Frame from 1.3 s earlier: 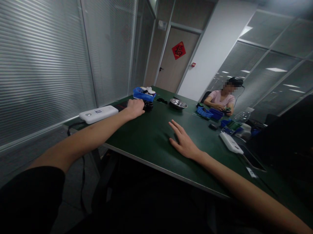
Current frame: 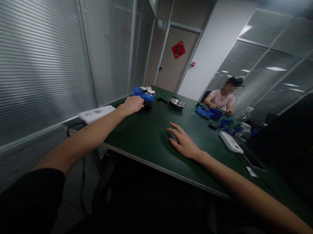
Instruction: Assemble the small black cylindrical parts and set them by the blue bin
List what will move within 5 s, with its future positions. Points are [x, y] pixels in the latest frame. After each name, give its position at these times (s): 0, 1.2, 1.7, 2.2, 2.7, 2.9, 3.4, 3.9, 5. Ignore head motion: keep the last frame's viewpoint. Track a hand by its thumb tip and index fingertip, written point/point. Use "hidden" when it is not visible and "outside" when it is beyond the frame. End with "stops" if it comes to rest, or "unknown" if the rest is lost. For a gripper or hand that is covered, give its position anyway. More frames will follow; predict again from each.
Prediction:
black plastic part with cylindrical barrels: hidden hidden hidden [141, 104] [140, 105] [140, 105] [168, 126] [174, 134] [177, 135]
left hand: [143, 106]/[142, 105] [144, 106]/[141, 105] [146, 105]/[143, 104] [145, 106]/[142, 107] [144, 107]/[142, 105] [145, 107]/[143, 107] [170, 127]/[169, 127] [178, 142]/[178, 131] [181, 144]/[178, 139]
right hand: [171, 140]/[166, 130] [178, 138]/[172, 131] [186, 140]/[180, 133] [189, 134]/[185, 128] [190, 134]/[185, 128] [190, 134]/[185, 128] [189, 134]/[185, 129] [182, 134]/[182, 133] [182, 140]/[180, 133]

